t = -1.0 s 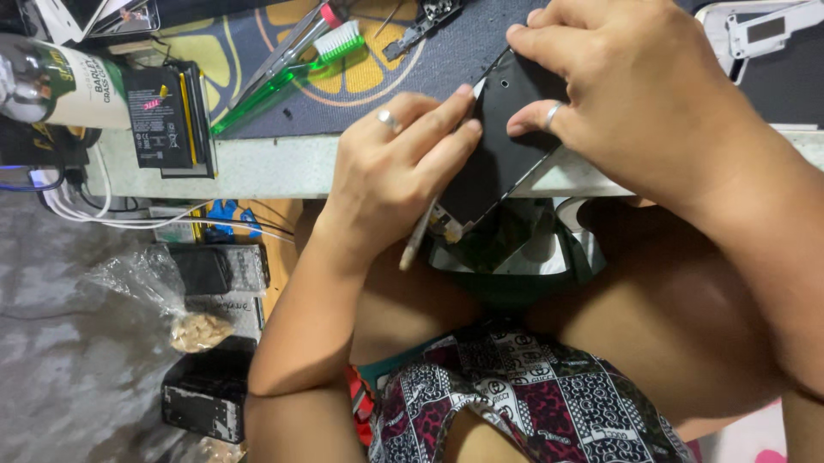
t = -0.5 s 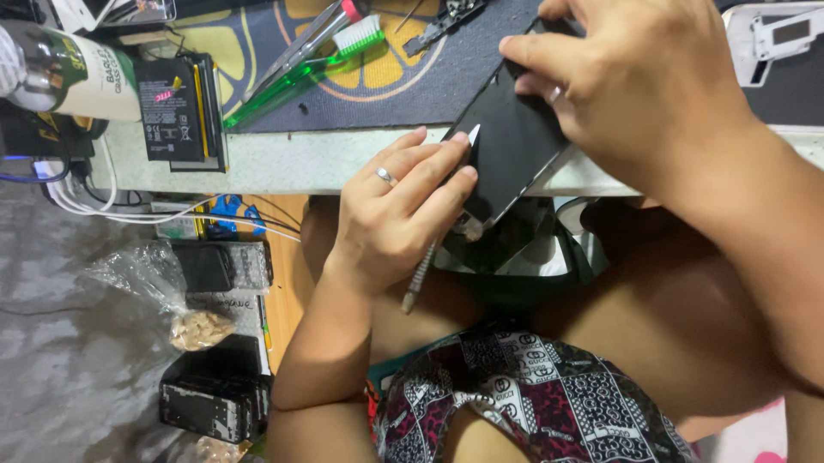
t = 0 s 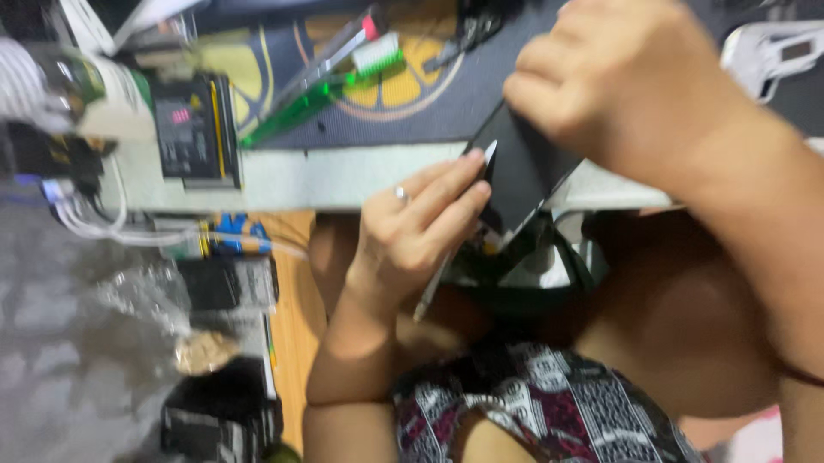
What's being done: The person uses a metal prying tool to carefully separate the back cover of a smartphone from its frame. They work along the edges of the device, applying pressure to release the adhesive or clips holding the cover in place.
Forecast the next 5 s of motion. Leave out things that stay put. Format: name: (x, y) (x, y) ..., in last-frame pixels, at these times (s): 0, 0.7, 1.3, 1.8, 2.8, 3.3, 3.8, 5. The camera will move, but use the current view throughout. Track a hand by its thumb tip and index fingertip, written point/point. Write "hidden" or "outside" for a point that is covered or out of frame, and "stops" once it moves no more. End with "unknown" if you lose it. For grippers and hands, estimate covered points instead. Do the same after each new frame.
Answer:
black smartphone frame: (533, 144) (527, 153) (530, 147) (542, 149) (540, 149) (537, 151) (533, 152) (516, 145)
metal prying tool: (455, 237) (445, 234) (439, 223) (478, 203) (482, 202) (478, 200) (469, 214) (403, 230)
left hand: (473, 214)/(476, 188) (469, 195)/(472, 180) (470, 171)/(470, 160) (494, 160)/(507, 141) (505, 160)/(514, 139) (498, 154)/(509, 135) (495, 169)/(497, 156) (446, 181)/(438, 175)
right hand: (550, 102)/(553, 98) (529, 90)/(537, 78) (570, 155)/(587, 104) (562, 164)/(544, 95) (568, 165)/(546, 91) (561, 163)/(542, 92) (544, 99)/(531, 89) (534, 206)/(510, 150)

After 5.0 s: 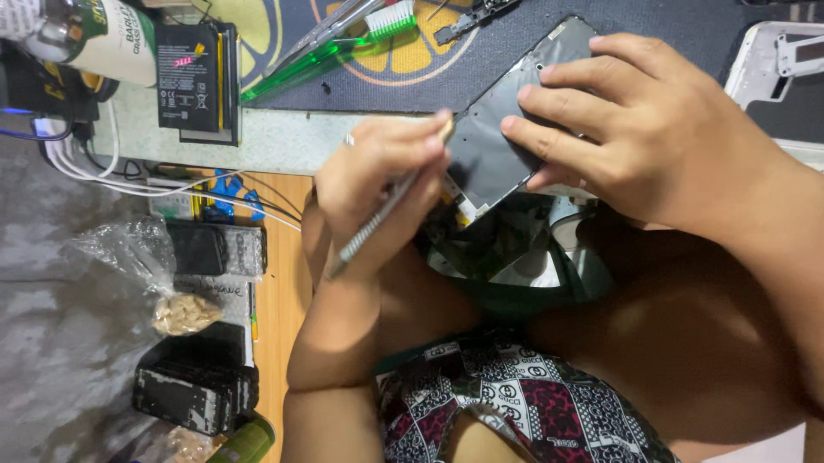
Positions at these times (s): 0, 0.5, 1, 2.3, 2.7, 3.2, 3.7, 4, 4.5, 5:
black smartphone frame: (521, 118) (526, 123) (526, 124) (535, 121) (534, 122) (543, 122) (528, 127) stops
metal prying tool: (393, 201) (398, 200) (414, 182) (408, 186) (410, 183) (442, 156) (391, 220) (400, 225) stops
left hand: (443, 152)/(434, 143) (444, 160)/(436, 149) (463, 149)/(451, 141) (456, 142)/(444, 139) (461, 142)/(447, 140) (493, 113)/(484, 109) (432, 176)/(420, 173) (431, 184)/(430, 175) stops

